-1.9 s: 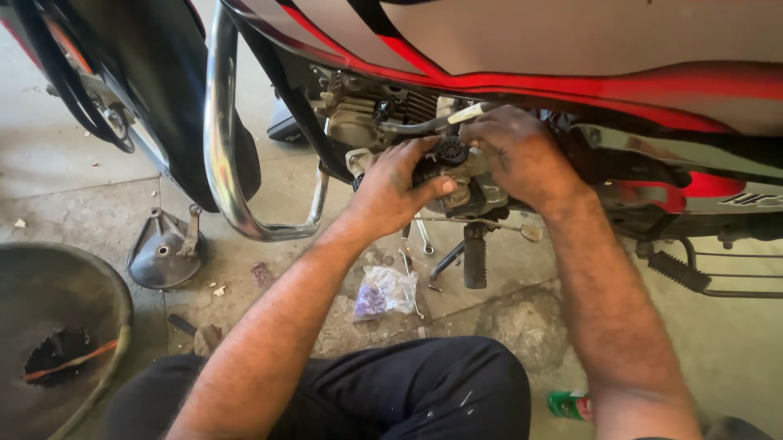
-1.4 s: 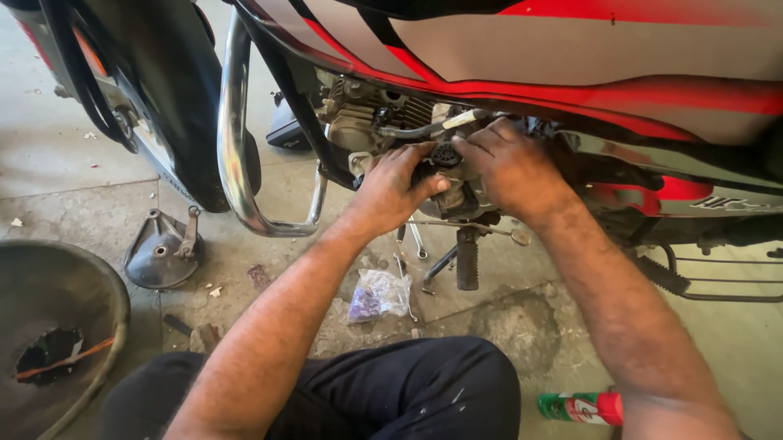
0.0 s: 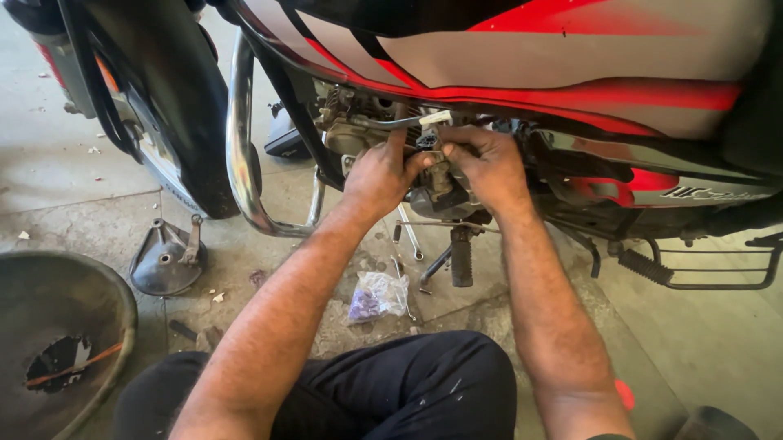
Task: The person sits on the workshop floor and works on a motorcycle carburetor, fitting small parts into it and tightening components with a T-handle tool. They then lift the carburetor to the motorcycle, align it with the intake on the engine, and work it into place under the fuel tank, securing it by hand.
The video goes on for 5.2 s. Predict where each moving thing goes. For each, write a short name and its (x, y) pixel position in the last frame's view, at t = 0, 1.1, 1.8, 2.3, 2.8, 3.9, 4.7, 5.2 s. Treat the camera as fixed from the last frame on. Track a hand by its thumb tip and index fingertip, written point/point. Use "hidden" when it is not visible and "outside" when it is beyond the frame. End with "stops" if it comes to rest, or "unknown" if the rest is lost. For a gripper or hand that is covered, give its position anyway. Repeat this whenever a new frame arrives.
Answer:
left hand: (432, 159)/(404, 138) (429, 183)/(412, 138) (431, 190)/(401, 116) (431, 189)/(400, 115) (433, 191)/(398, 117) (432, 195)/(398, 117) (429, 192)/(414, 124) (430, 158)/(431, 141)
right hand: (446, 149)/(442, 134) (453, 143)/(458, 147) (453, 140)/(451, 149) (452, 142)/(460, 154) (453, 142)/(453, 156) (457, 145)/(453, 151) stops

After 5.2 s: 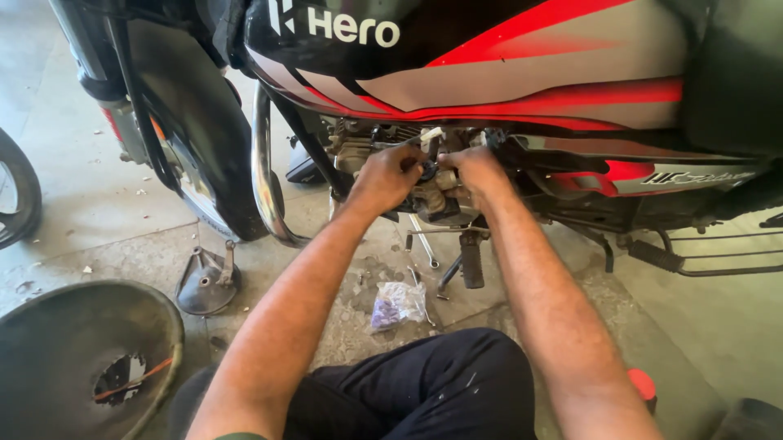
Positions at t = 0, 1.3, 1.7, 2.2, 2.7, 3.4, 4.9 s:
metal carburetor with black round knob: (433, 183) (425, 180) (424, 181) (424, 178) (421, 180) (416, 181) (434, 185)
left hand: (421, 168)/(421, 153) (422, 176)/(412, 155) (419, 177)/(410, 155) (420, 173)/(403, 153) (400, 179)/(379, 151) (404, 165)/(407, 150) (412, 184)/(409, 169)
right hand: (440, 157)/(439, 160) (432, 163)/(429, 154) (428, 164)/(427, 158) (428, 158)/(421, 151) (432, 160)/(411, 152) (420, 170)/(425, 143) (416, 206)/(458, 167)

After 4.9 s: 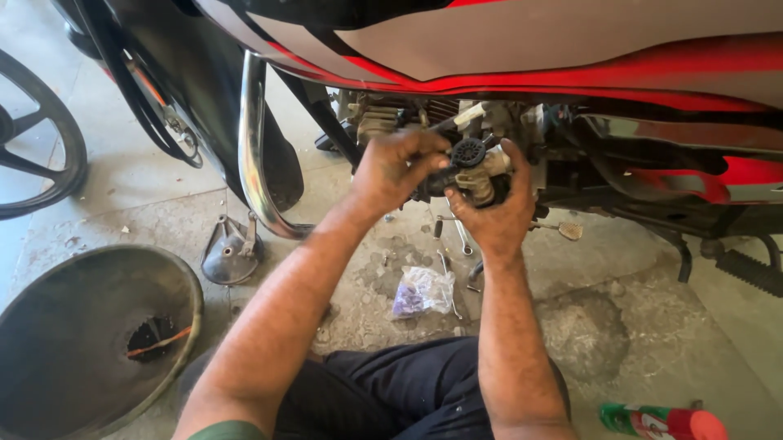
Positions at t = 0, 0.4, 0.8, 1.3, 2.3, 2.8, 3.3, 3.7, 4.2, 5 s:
metal carburetor with black round knob: (473, 166) (475, 168) (474, 168) (476, 167) (484, 161) (485, 162) (489, 160) (493, 159) (485, 158) (465, 164)
grey fuel hose with white sleeve: (445, 125) (445, 125) (445, 125) (445, 125) (445, 125) (445, 125) (445, 125) (445, 125) (447, 100) (448, 102)
left hand: (446, 164)/(444, 145) (446, 161)/(446, 151) (449, 160)/(452, 151) (449, 158)/(452, 150) (448, 157)/(456, 141) (447, 160)/(462, 141) (456, 165)/(468, 139) (460, 167)/(476, 142) (453, 140)/(465, 128) (469, 126)/(470, 115)
right hand: (450, 189)/(506, 144) (449, 189)/(508, 143) (451, 190)/(506, 145) (451, 186)/(508, 141) (460, 182)/(518, 139) (460, 183)/(517, 140) (459, 179)/(517, 138) (463, 180)/(515, 135) (457, 183)/(515, 137) (443, 188)/(504, 135)

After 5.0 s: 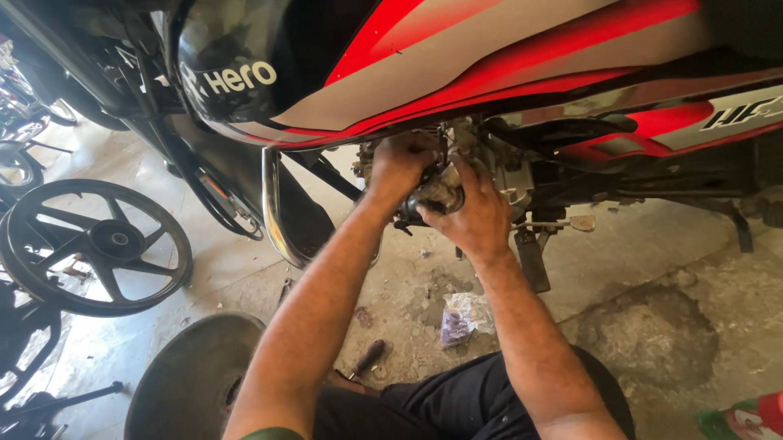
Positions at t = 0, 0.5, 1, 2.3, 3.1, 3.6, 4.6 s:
metal carburetor with black round knob: (437, 187) (434, 177) (428, 186) (433, 182) (417, 176) (419, 168) (408, 176)
grey fuel hose with white sleeve: (376, 155) (356, 165) stops
left hand: (433, 156)/(433, 146) (436, 197)/(430, 150) (429, 177)/(426, 151) (420, 156)/(402, 131) (405, 147)/(396, 138) (394, 142)/(393, 140) (384, 143)/(379, 135)
right hand: (421, 211)/(458, 156) (422, 200)/(461, 149) (433, 166)/(439, 139) (425, 156)/(422, 145) (402, 203)/(423, 160) (399, 198)/(434, 156) (396, 208)/(427, 166)

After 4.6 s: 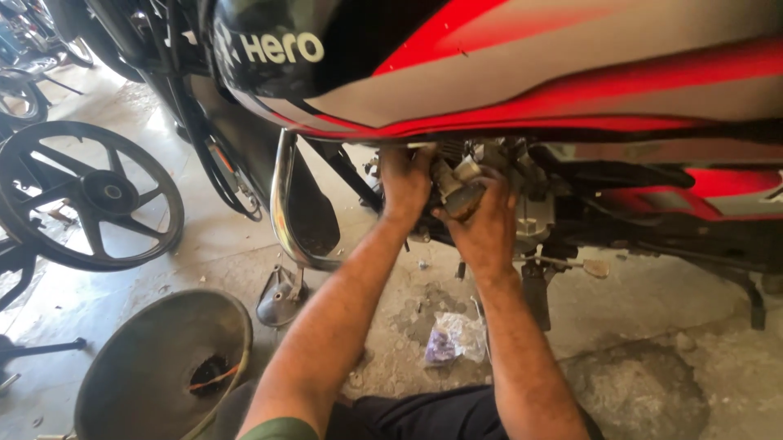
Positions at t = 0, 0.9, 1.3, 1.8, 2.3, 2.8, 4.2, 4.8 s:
metal carburetor with black round knob: (453, 183) (458, 182) (455, 188) (460, 188) (459, 189) (463, 196) (454, 193) (455, 195)
left hand: (434, 145)/(430, 136) (420, 156)/(408, 136) (421, 165)/(415, 151) (422, 163)/(408, 146) (422, 162)/(402, 139) (426, 163)/(410, 155) (421, 155)/(421, 144) (423, 160)/(423, 149)
right hand: (434, 214)/(477, 177) (438, 209)/(491, 172) (440, 213)/(482, 178) (441, 213)/(487, 176) (436, 225)/(482, 174) (446, 171)/(458, 168) (436, 164)/(444, 166) (430, 160)/(429, 157)

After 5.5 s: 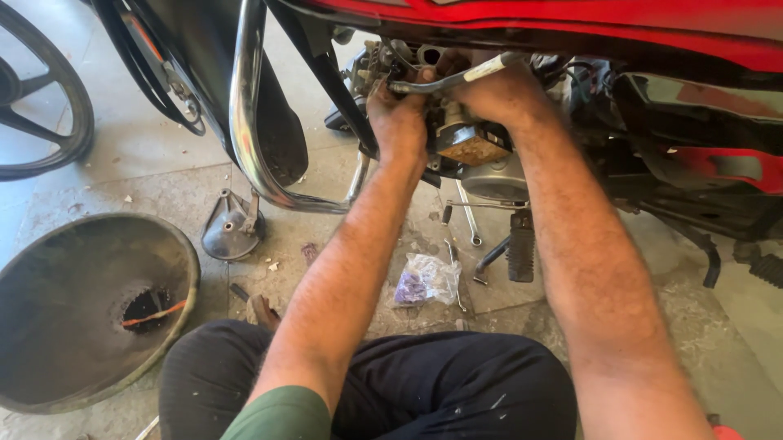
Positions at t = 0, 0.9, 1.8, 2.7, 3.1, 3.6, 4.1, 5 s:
metal carburetor with black round knob: (462, 128) (467, 131) (467, 125) (479, 134) (509, 130) (514, 126) (505, 130) (506, 123)
grey fuel hose with white sleeve: (450, 81) (457, 83) (460, 125) hidden hidden hidden hidden hidden
left hand: (428, 74)/(416, 70) (420, 95)/(425, 79) (439, 140)/(437, 105) (478, 165)/(461, 124) (490, 149)/(483, 118) (485, 153)/(471, 113) (477, 151)/(467, 120) (470, 153)/(462, 115)
right hand: (437, 84)/(441, 75) (445, 88)/(446, 78) (484, 132)/(490, 98) (493, 102)/(502, 77) (490, 85)/(513, 70) (500, 74)/(519, 55) (477, 75)/(519, 59) (488, 62)/(505, 48)

